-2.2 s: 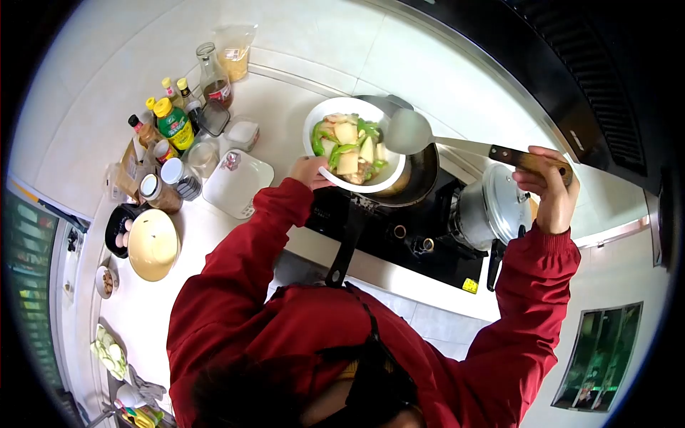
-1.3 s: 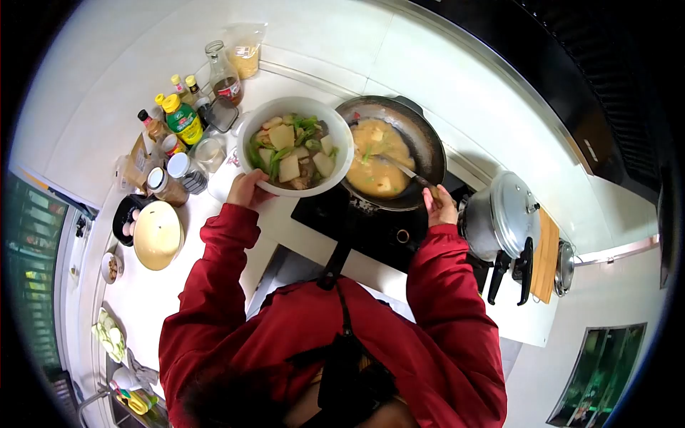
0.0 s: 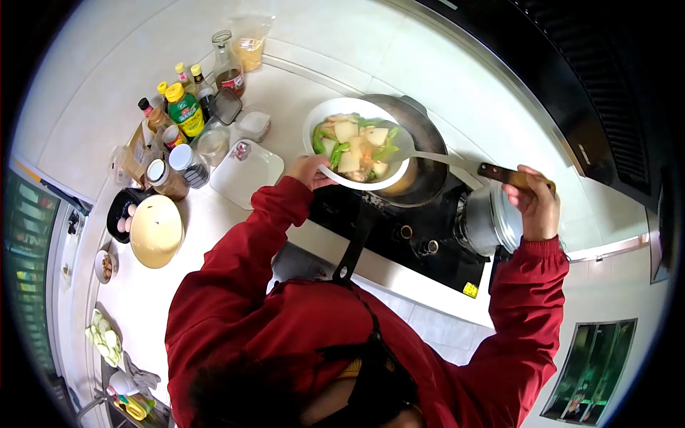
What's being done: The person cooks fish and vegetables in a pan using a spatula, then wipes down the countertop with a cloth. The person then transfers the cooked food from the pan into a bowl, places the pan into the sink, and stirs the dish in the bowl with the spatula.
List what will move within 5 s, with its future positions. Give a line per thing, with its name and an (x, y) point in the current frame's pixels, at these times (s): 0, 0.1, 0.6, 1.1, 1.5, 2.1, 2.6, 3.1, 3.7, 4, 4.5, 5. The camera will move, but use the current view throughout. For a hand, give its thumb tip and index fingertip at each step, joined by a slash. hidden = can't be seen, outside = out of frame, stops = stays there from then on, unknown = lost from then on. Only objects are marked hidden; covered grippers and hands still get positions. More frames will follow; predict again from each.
white bowl of fish and vegetables: (356, 144) (357, 146) (333, 143) (306, 146) (308, 146) (336, 142) (356, 153) (340, 159) (287, 209) (227, 280) (192, 332) (189, 324)
metal spatula with wooden handle: (462, 164) (470, 156) (475, 180) (409, 178) (416, 160) (475, 166) (462, 160) (482, 170) (468, 168) (422, 182) (391, 221) (414, 201)
left hand: (326, 159)/(327, 162) (326, 159)/(328, 163) (298, 158)/(303, 163) (272, 166)/(277, 171) (274, 170)/(280, 174) (306, 161)/(310, 166) (324, 168)/(327, 170) (309, 180)/(313, 182) (270, 256)/(275, 254) (233, 322)/(237, 315) (206, 359)/(208, 354) (204, 351)/(202, 345)
right hand: (536, 176)/(524, 170) (543, 172)/(531, 161) (511, 176)/(506, 173) (447, 197)/(441, 193) (454, 184)/(448, 179) (532, 191)/(523, 183) (542, 173)/(528, 164) (550, 187)/(539, 170) (494, 151)/(490, 147) (433, 177)/(429, 169) (405, 243)/(400, 225) (426, 208)/(431, 200)

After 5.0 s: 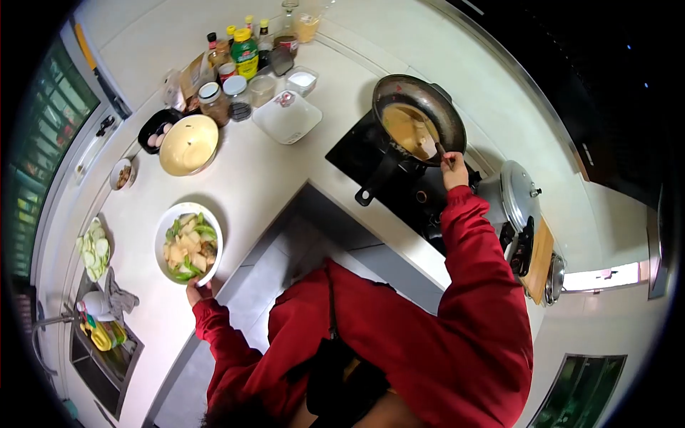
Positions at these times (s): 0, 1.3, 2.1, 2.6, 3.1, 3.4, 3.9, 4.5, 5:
metal spatula with wooden handle: (433, 142) (462, 136) (432, 135) (433, 124) (453, 151) (462, 164) (446, 153) (319, 235) (233, 275)
black wok pan with long handle: (418, 121) (418, 121) (418, 121) (425, 117) (422, 114) (420, 114) (380, 127) (211, 318) (154, 396)
left hand: (195, 278)/(194, 272) (259, 216)/(261, 212) (348, 173)/(354, 176) (383, 165)/(391, 178) (389, 169)/(390, 176) (386, 173)/(382, 178) (379, 240)/(373, 246) (292, 405)/(294, 400) outside

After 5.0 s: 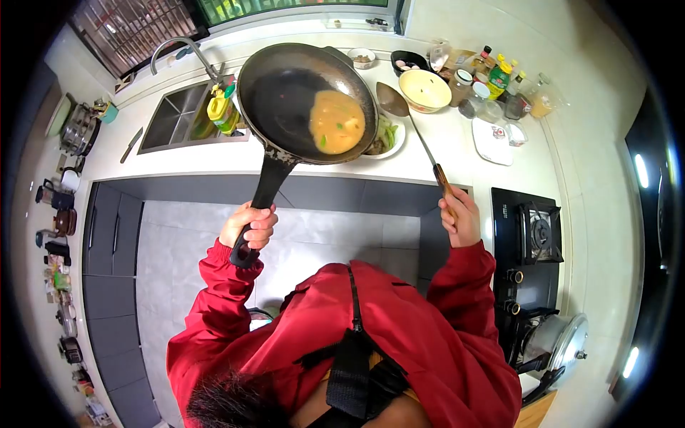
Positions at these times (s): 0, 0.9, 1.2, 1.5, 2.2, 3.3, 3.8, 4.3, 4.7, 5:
metal spatula with wooden handle: (425, 147) (423, 148) (428, 148) (430, 150) (433, 149) (411, 122) (415, 122) (384, 73) (406, 107) (403, 118)
black wok pan with long handle: (307, 104) (352, 79) (362, 78) (374, 76) (386, 69) (404, 58) (416, 61) (411, 58) (409, 58) (433, 57)
left hand: (265, 210)/(269, 211) (295, 188)/(287, 194) (299, 189)/(297, 190) (304, 187)/(302, 189) (315, 179)/(314, 178) (324, 175)/(319, 174) (331, 177)/(326, 174) (323, 183)/(318, 180) (321, 181)/(315, 180) (322, 173)/(314, 170)
right hand: (450, 197)/(447, 188) (446, 184)/(443, 179) (451, 184)/(448, 179) (454, 185)/(451, 180) (457, 183)/(455, 176) (447, 154)/(446, 140) (450, 153)/(449, 139) (425, 111)/(421, 98) (442, 137)/(438, 122) (441, 143)/(439, 128)

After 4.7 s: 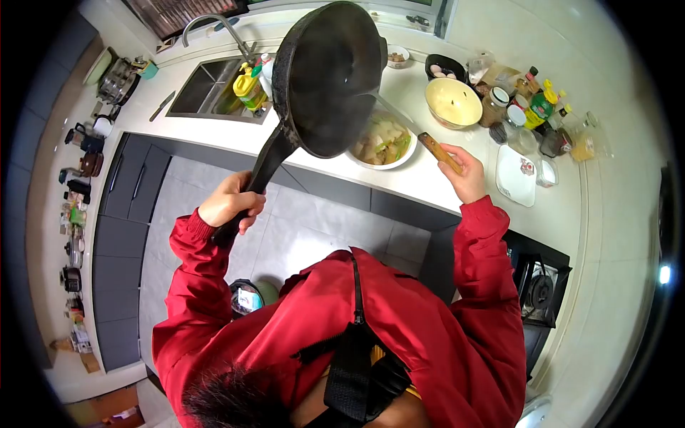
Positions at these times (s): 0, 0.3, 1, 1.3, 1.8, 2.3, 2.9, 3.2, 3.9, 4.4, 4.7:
metal spatula with wooden handle: (408, 122) (402, 134) (413, 157) (420, 134) (214, 123) (227, 123) (227, 123) (227, 123) (227, 123) hidden hidden
black wok pan with long handle: (329, 80) (337, 75) (339, 80) (304, 83) (196, 107) (163, 106) (176, 77) (196, 82) (208, 97) (207, 89) (207, 89)
grey cloth: hidden hidden hidden hidden hidden (222, 82) (284, 79) (255, 106) (329, 151) (391, 180) (360, 177)
left hand: (263, 199)/(261, 195) (260, 192)/(258, 186) (260, 186)/(260, 182) (239, 193)/(244, 191) (178, 194)/(186, 191) (155, 160)/(159, 157) (161, 115)/(162, 116) (167, 113)/(172, 111) (168, 123)/(169, 131) (216, 128)/(217, 126) (313, 132)/(316, 129)
right hand: (440, 164)/(440, 146) (436, 172)/(438, 154) (445, 202)/(448, 186) (439, 191)/(444, 174) (230, 128)/(227, 136) (205, 116)/(207, 123) (280, 96)/(286, 84) (258, 120)/(267, 109) (333, 163)/(348, 159) (401, 181)/(405, 185) (373, 179)/(381, 186)

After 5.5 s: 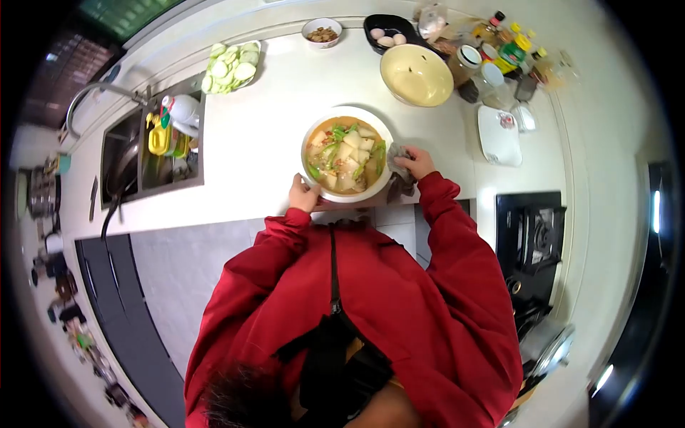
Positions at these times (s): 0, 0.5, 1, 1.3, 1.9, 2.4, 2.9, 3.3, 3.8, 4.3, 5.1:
white bowl of fish and vegetables: (347, 154) (336, 156) (336, 155) (336, 153) (338, 156) (319, 140) (313, 124) stops
grey cloth: (399, 165) (380, 121) (385, 173) (387, 192) (385, 188) (370, 153) (383, 125) (321, 183) (212, 140) (360, 169) (518, 184)
left hand: (317, 185)/(307, 180) (292, 167)/(283, 155) (293, 166)/(283, 157) (288, 171)/(286, 168) (339, 196)/(334, 187) (322, 177)/(316, 171) (309, 161)/(306, 154) (287, 186)/(280, 179) (218, 243)/(217, 233) (277, 204)/(279, 191) (396, 214)/(391, 204)
right hand: (399, 158)/(398, 149) (389, 118)/(372, 109) (394, 174)/(381, 158) (405, 187)/(397, 168) (387, 174)/(385, 161) (365, 128)/(354, 126) (387, 127)/(385, 111) (324, 202)/(323, 173) (220, 156)/(218, 143) (359, 192)/(359, 176) (508, 192)/(511, 185)

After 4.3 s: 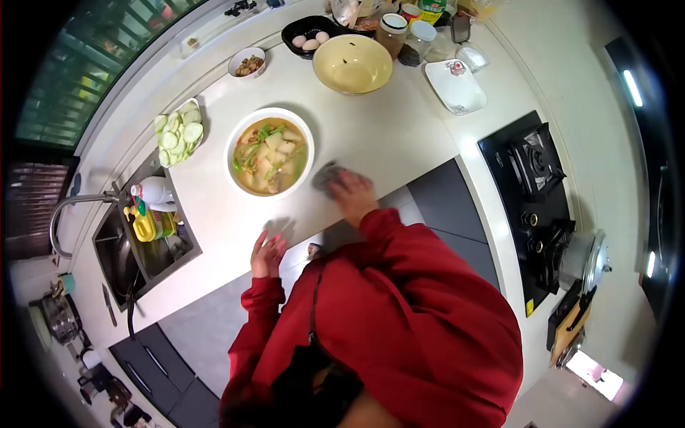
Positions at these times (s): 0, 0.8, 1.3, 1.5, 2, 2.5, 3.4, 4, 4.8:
metal spatula with wooden handle: hidden hidden hidden hidden (126, 289) (126, 289) (125, 276) (112, 301) (246, 229)
grey cloth: (330, 179) (491, 121) (442, 134) (415, 125) stops
left hand: (268, 244)/(265, 232) (383, 205)/(375, 197) (371, 222)/(363, 214) (347, 241)/(340, 233) (252, 324)/(249, 315) (185, 343)/(184, 336) (154, 340)/(155, 333) (161, 334)/(164, 327) (187, 311)/(192, 304)
right hand: (339, 199)/(332, 185) (484, 134)/(485, 126) (442, 139)/(442, 126) (412, 134)/(412, 118) (256, 258)/(253, 256) (139, 303)/(138, 298) (130, 284)/(133, 282) (121, 308)/(124, 308) (257, 278)/(265, 274)

